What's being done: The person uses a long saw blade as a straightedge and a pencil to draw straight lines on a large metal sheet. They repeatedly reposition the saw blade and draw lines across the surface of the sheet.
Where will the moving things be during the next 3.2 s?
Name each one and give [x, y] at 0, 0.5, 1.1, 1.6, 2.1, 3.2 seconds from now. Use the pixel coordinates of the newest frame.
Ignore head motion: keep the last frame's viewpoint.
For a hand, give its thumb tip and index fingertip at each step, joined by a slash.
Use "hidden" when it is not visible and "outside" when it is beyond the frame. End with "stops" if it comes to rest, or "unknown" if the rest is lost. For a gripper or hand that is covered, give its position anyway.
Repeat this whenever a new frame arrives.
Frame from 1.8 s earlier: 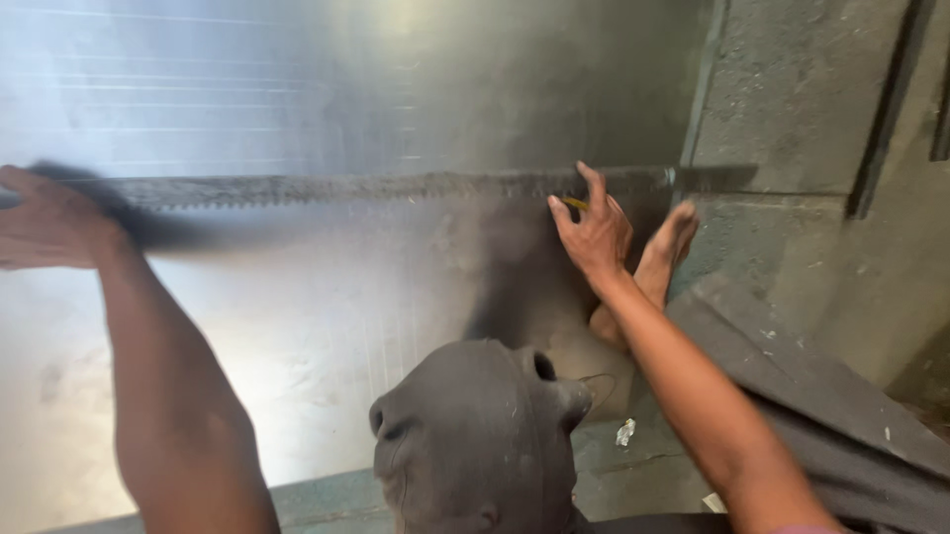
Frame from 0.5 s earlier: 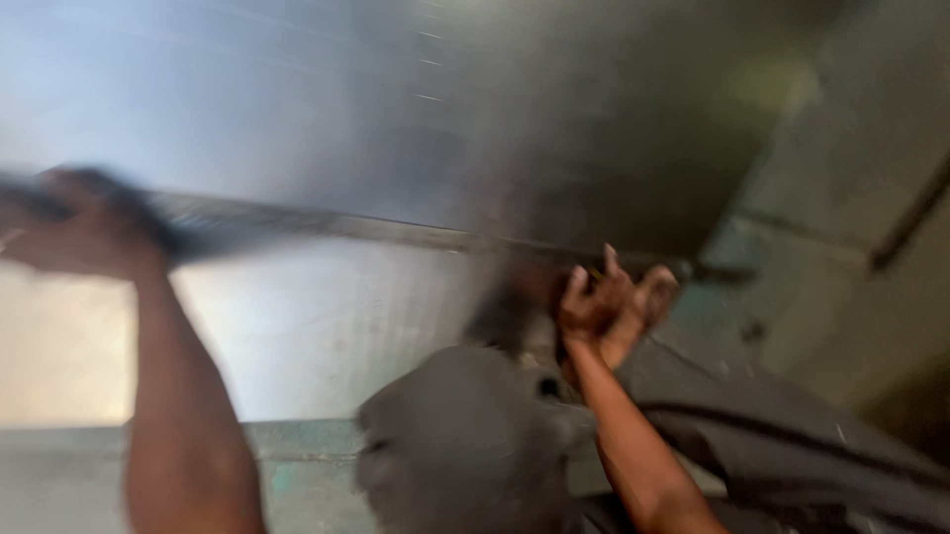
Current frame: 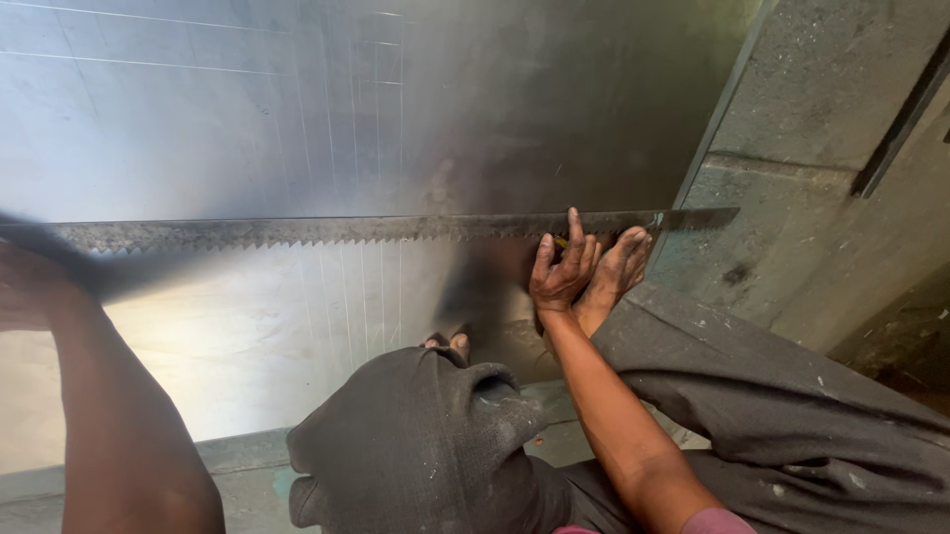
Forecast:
long toothed saw blade: [319, 230] [300, 224] [118, 204] [49, 203] [86, 201] [53, 204]
yellow pencil: [561, 242] [568, 239] outside outside hidden hidden
right hand: [547, 236]/[574, 210] [559, 233]/[587, 211] outside outside outside outside

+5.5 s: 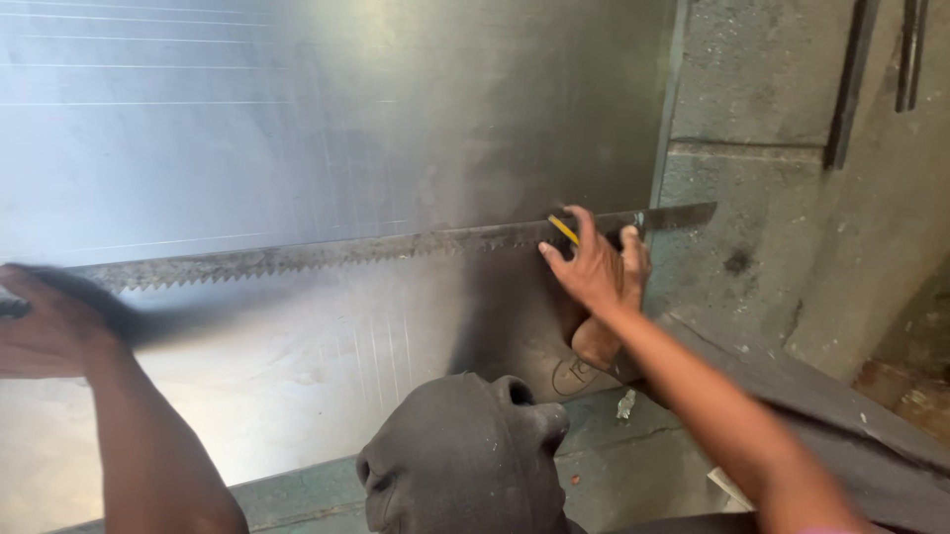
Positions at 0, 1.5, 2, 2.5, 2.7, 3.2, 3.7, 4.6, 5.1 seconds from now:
long toothed saw blade: [319, 255] [306, 261] [322, 263] [296, 260] [243, 258] [116, 265] [110, 262] [129, 258] [186, 254]
yellow pencil: [566, 230] [587, 230] [591, 233] [593, 227] [593, 229] [1, 161] hidden hidden hidden
left hand: [14, 279]/outside [9, 292]/outside [13, 291]/[57, 322] outside outside [1, 255]/outside [38, 242]/outside [32, 249]/outside outside
right hand: [551, 243]/[574, 210] [565, 242]/[589, 213] [566, 242]/[591, 213] [569, 238]/[594, 209] [581, 239]/[607, 216] [36, 169]/[1, 153] outside [458, 203]/[406, 200] [372, 215]/[326, 216]

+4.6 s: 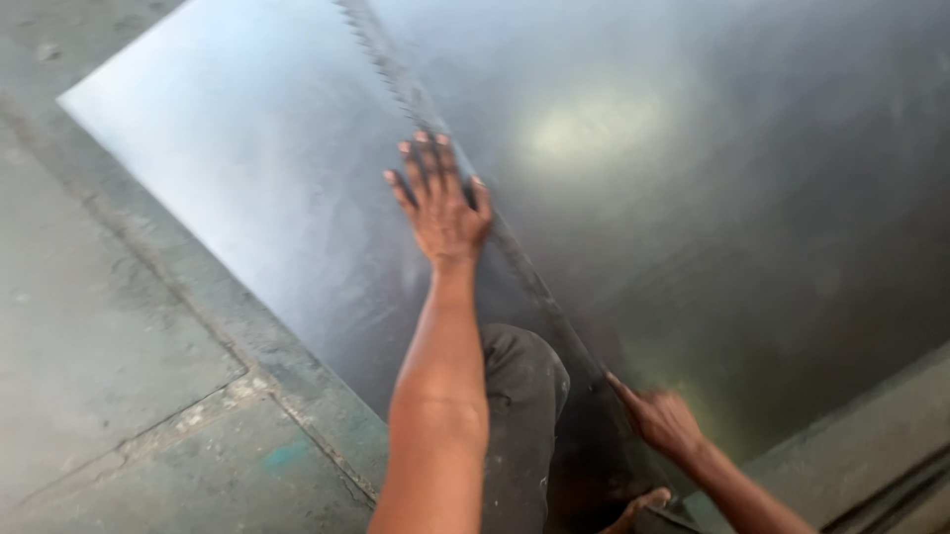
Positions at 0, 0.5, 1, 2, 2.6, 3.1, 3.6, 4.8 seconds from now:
long toothed saw blade: [502, 240] [497, 251] [458, 276] [504, 309] [506, 259] [505, 249] [499, 237] [464, 284]
yellow pencil: hidden hidden hidden [608, 468] [617, 252] hidden hidden hidden
left hand: [472, 180]/[438, 136] [451, 165]/[416, 120] [370, 135]/[353, 129] [379, 137]/[341, 117] [463, 169]/[416, 123] [475, 179]/[433, 133] [473, 185]/[439, 141] [384, 147]/[387, 153]
right hand: [621, 390]/[600, 357] [581, 344]/[560, 314] outside/[680, 529] [603, 456]/[631, 458] [620, 268]/[622, 256] [443, 36]/outside outside outside

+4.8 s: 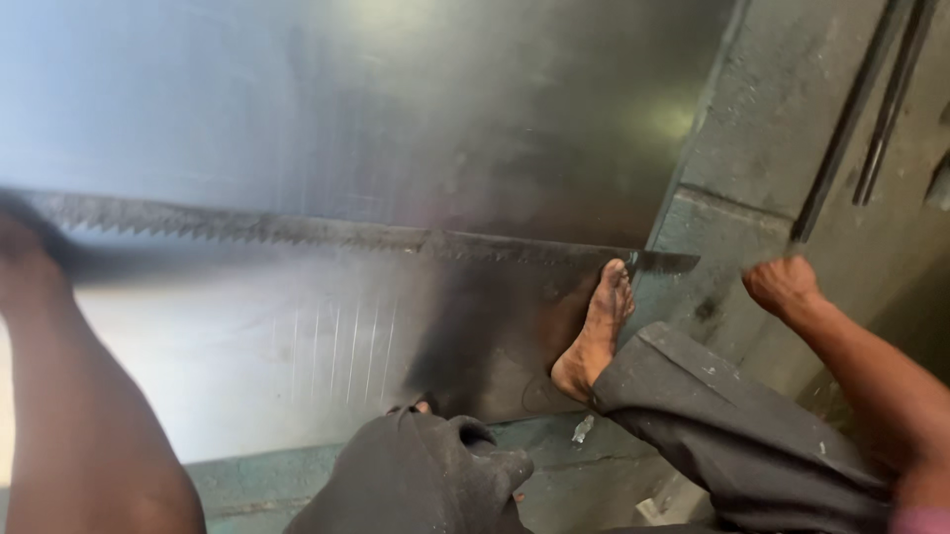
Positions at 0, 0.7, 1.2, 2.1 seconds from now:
long toothed saw blade: [297, 230] [292, 242] [286, 244] [136, 199]
yellow pencil: hidden [554, 282] [556, 282] outside
left hand: outside/[26, 197] outside outside outside
right hand: [736, 283]/[722, 259] [536, 272]/[565, 248] [538, 273]/[565, 249] outside

